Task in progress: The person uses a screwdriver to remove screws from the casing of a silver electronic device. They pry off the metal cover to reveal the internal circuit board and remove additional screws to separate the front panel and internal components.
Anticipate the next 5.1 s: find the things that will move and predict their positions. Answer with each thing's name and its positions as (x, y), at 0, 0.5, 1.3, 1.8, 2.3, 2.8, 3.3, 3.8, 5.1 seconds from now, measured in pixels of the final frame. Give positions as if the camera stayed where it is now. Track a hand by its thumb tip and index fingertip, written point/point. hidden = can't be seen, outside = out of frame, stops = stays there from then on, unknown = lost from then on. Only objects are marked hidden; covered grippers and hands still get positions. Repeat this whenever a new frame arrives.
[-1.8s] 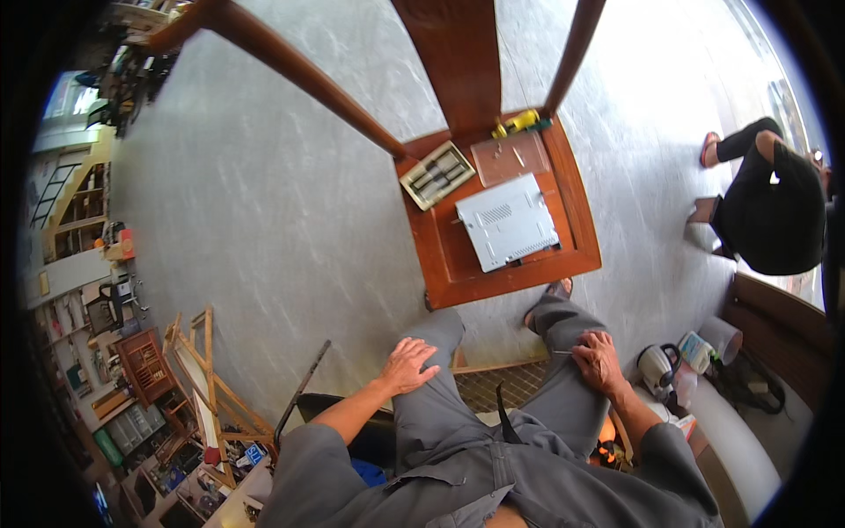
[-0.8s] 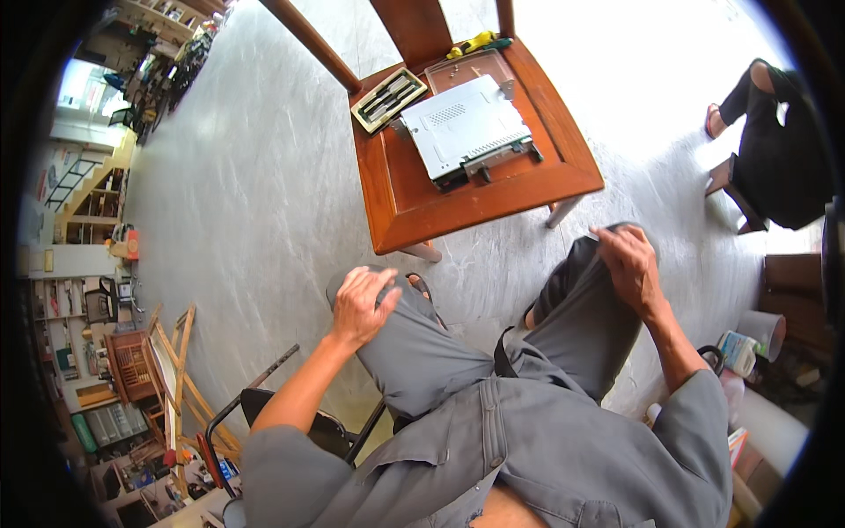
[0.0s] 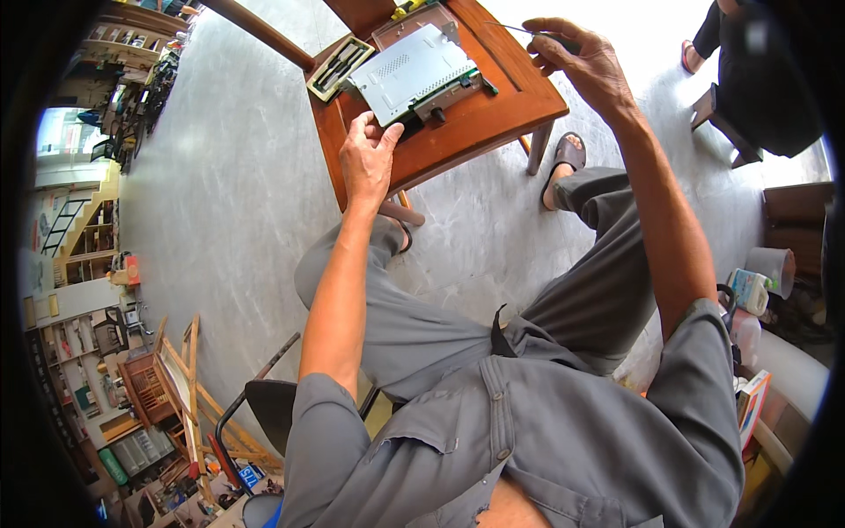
silver metal electronic device: (413, 77) (413, 77) (419, 59) (419, 59) (420, 59) (411, 71) (411, 78) (408, 71) (381, 143)
green-handled screwdriver: (545, 37) (491, 8) (488, 15) (479, 17) (493, 20) (472, 54) (467, 41) (489, 26) (474, 60)
left hand: (400, 125)/(377, 115) (380, 114)/(379, 116) (445, 97)/(432, 70) (446, 93)/(449, 80) (447, 95)/(450, 83) (411, 120)/(412, 103) (417, 129)/(426, 130) (392, 111)/(413, 105) (327, 155)/(337, 165)
right hand: (533, 41)/(525, 26) (478, 12)/(489, 20) (470, 18)/(487, 22) (468, 21)/(482, 22) (478, 17)/(486, 28) (464, 51)/(483, 59) (458, 42)/(467, 50) (479, 28)/(479, 29) (485, 64)/(467, 50)

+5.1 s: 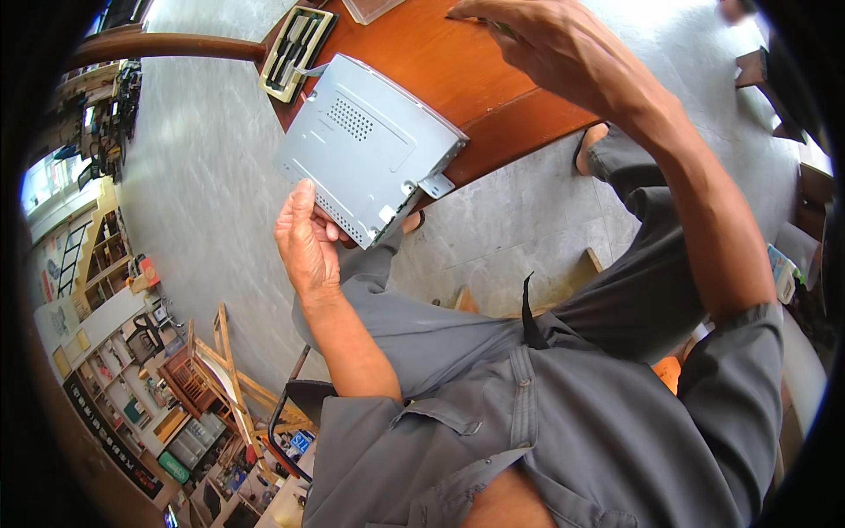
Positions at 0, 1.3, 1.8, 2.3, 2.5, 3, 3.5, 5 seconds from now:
silver metal electronic device: (368, 148) (376, 158) (377, 162) (373, 173) (373, 174) (370, 175) (372, 173) (375, 165)
green-handled screwdriver: (491, 24) (477, 124) (477, 105) (496, 102) (498, 104) (501, 107) (497, 90) (499, 120)
left hand: (302, 180)/(319, 186) (298, 197)/(314, 188) (294, 200)/(311, 191) (289, 207)/(302, 196) (291, 205)/(306, 202) (289, 205)/(305, 198) (290, 204)/(305, 195) (296, 201)/(317, 189)
right hand: (511, 31)/(478, 7) (519, 141)/(492, 115) (512, 126)/(482, 91) (508, 119)/(498, 100) (509, 111)/(501, 107) (512, 101)/(500, 112) (499, 77)/(498, 94) (502, 131)/(479, 129)

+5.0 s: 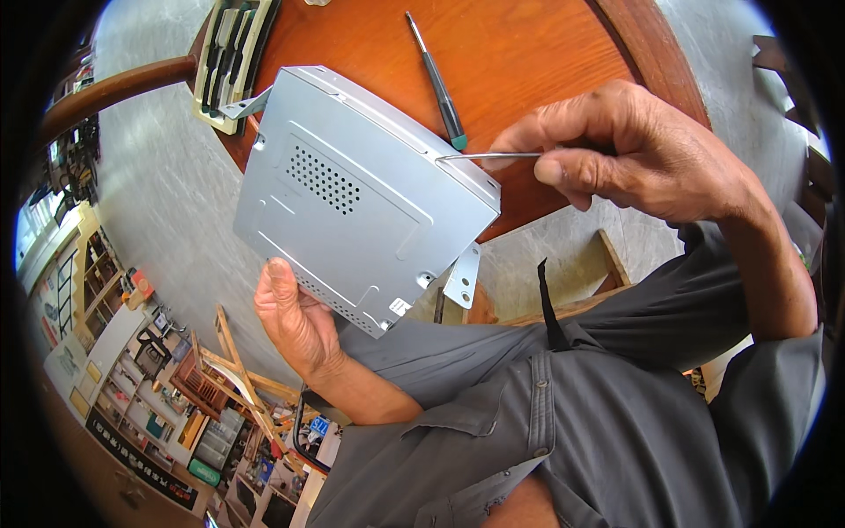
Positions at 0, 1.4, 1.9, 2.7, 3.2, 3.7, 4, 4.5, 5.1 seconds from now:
silver metal electronic device: (362, 198) (359, 183) (356, 170) (350, 160) (358, 164) (371, 175) (345, 137) (332, 161) (334, 171)
green-handled screwdriver: (539, 154) (517, 88) (560, 92) (642, 151) (626, 133) (551, 235) (495, 299) (499, 304) (527, 272)
left hand: (274, 270)/(295, 242) (282, 252)/(308, 255) (296, 255)/(314, 237) (289, 230)/(304, 221) (291, 227)/(316, 228) (282, 215)/(307, 223) (271, 150)/(267, 182) (250, 161)/(246, 195) (248, 174)/(250, 216)
right hand: (546, 178)/(508, 164) (497, 99)/(493, 82) (546, 113)/(544, 68) (612, 167)/(622, 122) (624, 79)/(625, 94) (530, 174)/(520, 164) (474, 272)/(462, 205) (470, 279)/(454, 226) (504, 248)/(500, 242)

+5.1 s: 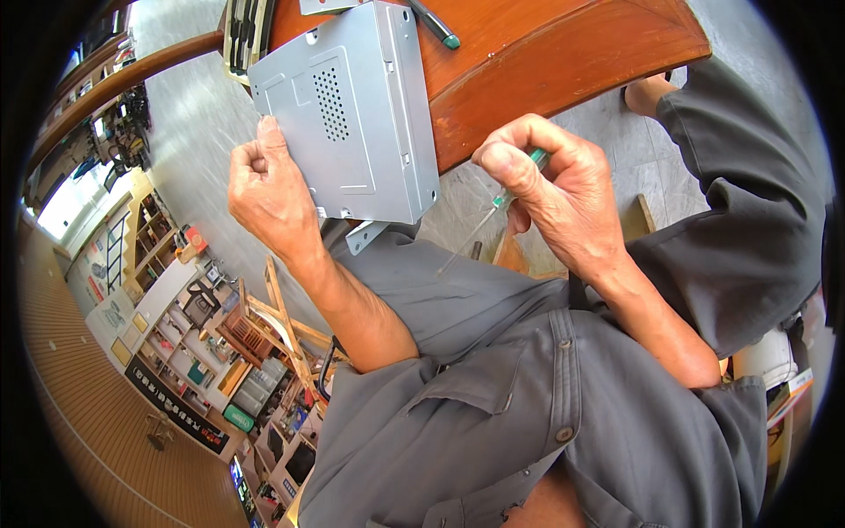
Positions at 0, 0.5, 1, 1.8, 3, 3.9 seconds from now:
green-handled screwdriver: (504, 197) (533, 177) (530, 157) (528, 160) (527, 157) (519, 153)
left hand: (269, 119)/(276, 155) (263, 125)/(279, 145) (256, 138)/(289, 146) (265, 133)/(290, 141) stops
right hand: (472, 167)/(481, 168) (514, 162)/(534, 170) (520, 171)/(514, 144) (522, 176)/(519, 145) (536, 176)/(529, 143) (527, 168)/(518, 142)

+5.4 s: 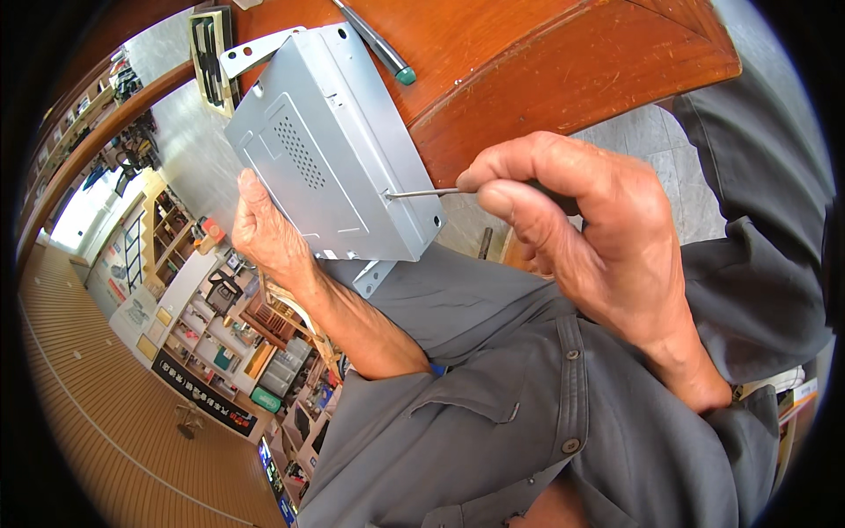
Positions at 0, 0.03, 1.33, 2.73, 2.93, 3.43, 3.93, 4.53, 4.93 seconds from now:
silver metal electronic device: (333, 148) (333, 148) (345, 155) (345, 157) (348, 154) (355, 128) (360, 124) stops
green-handled screwdriver: (491, 189) (491, 189) (520, 221) (518, 145) (522, 141) (501, 99) outside (231, 73) (253, 56)
left hand: (244, 176)/(271, 164) (244, 175)/(271, 164) (251, 162)/(279, 157) (253, 163)/(280, 157) (252, 164)/(281, 157) (264, 144)/(294, 161) (273, 132)/(297, 180) stops
right hand: (488, 207)/(483, 181) (488, 205)/(484, 179) (520, 223)/(511, 208) (529, 154)/(500, 130) (532, 154)/(504, 126) (515, 112)/(490, 58) (229, 19)/outside (142, 85)/(198, 6) (137, 87)/outside

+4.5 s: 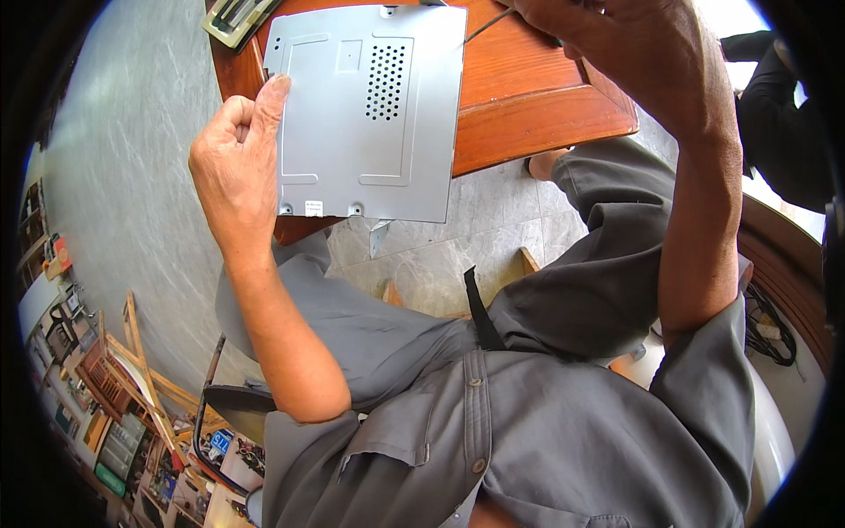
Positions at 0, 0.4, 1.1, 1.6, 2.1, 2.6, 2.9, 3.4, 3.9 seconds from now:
green-handled screwdriver: (506, 15) (485, 14) (488, 23) (480, 31) (482, 31) (458, 36) (477, 37) (484, 37) (482, 43)

